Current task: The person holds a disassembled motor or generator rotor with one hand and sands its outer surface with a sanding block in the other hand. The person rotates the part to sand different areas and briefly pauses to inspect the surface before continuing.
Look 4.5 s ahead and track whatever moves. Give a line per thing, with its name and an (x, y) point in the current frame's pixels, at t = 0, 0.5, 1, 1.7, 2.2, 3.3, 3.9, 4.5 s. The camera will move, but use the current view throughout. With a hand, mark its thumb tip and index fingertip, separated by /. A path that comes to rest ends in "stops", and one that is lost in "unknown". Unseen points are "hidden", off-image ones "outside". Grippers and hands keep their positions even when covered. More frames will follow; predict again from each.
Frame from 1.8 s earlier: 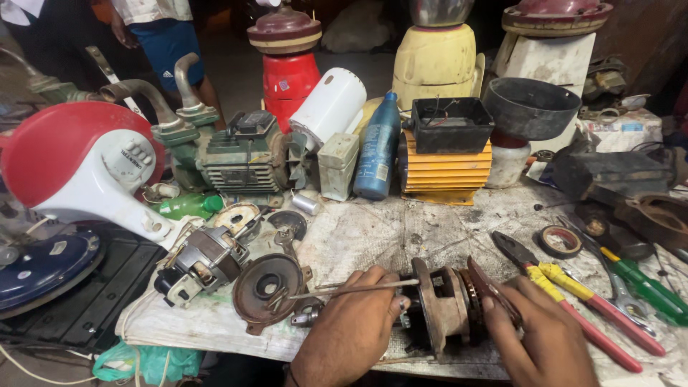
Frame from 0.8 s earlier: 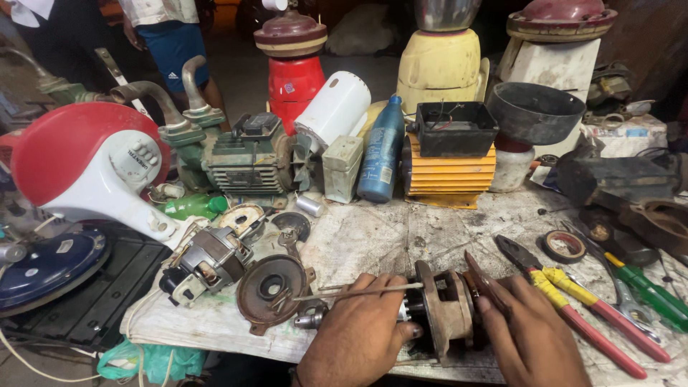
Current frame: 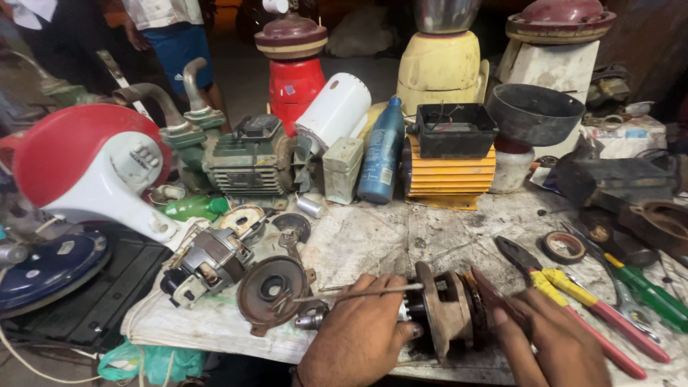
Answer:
reddish-brown sanding block: (495, 301) (494, 301) (522, 276) (494, 296) (502, 298) (507, 303) (507, 294) (490, 276)
left hand: (410, 332)/(397, 290) (411, 331)/(398, 294) (409, 333)/(394, 291) (404, 325)/(394, 292) (399, 311)/(395, 289) (430, 341)/(412, 277) (466, 364)/(422, 253) (457, 368)/(427, 248)
right hand: (495, 312)/(495, 303) (500, 322)/(506, 307) (550, 286)/(531, 290) (497, 312)/(493, 301) (516, 316)/(507, 300) (506, 316)/(516, 272) (498, 307)/(510, 265) (502, 299)/(500, 257)

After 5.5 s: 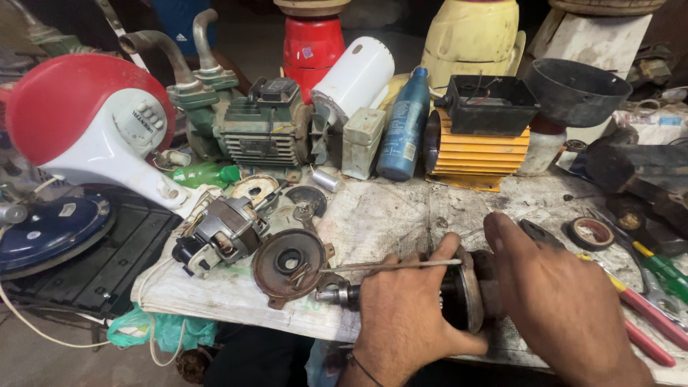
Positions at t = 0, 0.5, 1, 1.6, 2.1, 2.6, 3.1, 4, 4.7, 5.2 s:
left hand: (477, 347)/(447, 234) (479, 344)/(448, 234) (466, 351)/(442, 235) (480, 328)/(443, 228) (483, 331)/(448, 227) (485, 335)/(449, 227) (486, 337)/(449, 229) (477, 332)/(443, 227) (476, 331)/(445, 229) (482, 335)/(444, 226)
right hand: (502, 254)/(505, 221) (500, 248)/(500, 230) (497, 263)/(496, 232) (488, 240)/(490, 210) (499, 247)/(497, 220) (494, 238)/(495, 225) (493, 238)/(498, 226) (482, 238)/(489, 237) (477, 232)/(484, 235) (501, 263)/(498, 234)

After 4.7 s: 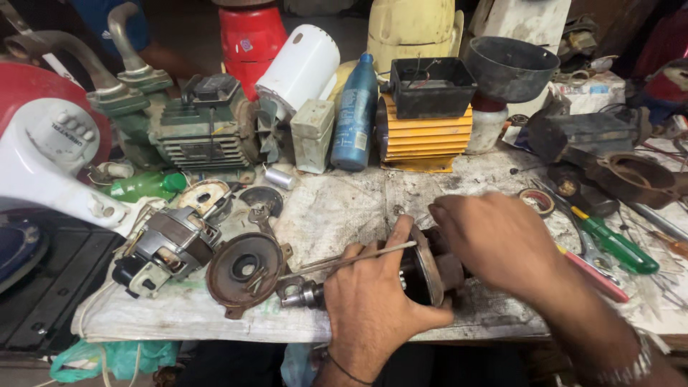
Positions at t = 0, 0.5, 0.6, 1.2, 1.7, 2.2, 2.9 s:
metal motor rotor with rusty flange and impeller: (424, 271) (421, 267) (420, 269) (418, 269) (419, 274) (407, 274) (397, 273)
reddish-brown sanding block: hidden hidden hidden hidden (454, 224) (504, 219) (519, 217)
left hand: (442, 310)/(404, 214) (447, 313)/(403, 212) (445, 313)/(404, 213) (435, 304)/(398, 214) (439, 310)/(397, 223) (429, 314)/(391, 215) (418, 316)/(381, 215)
right hand: (435, 214)/(442, 216) (459, 241)/(455, 213) (457, 228)/(460, 231) (438, 201)/(436, 211) (480, 218)/(449, 197) (520, 241)/(517, 188) (515, 244)/(526, 176)

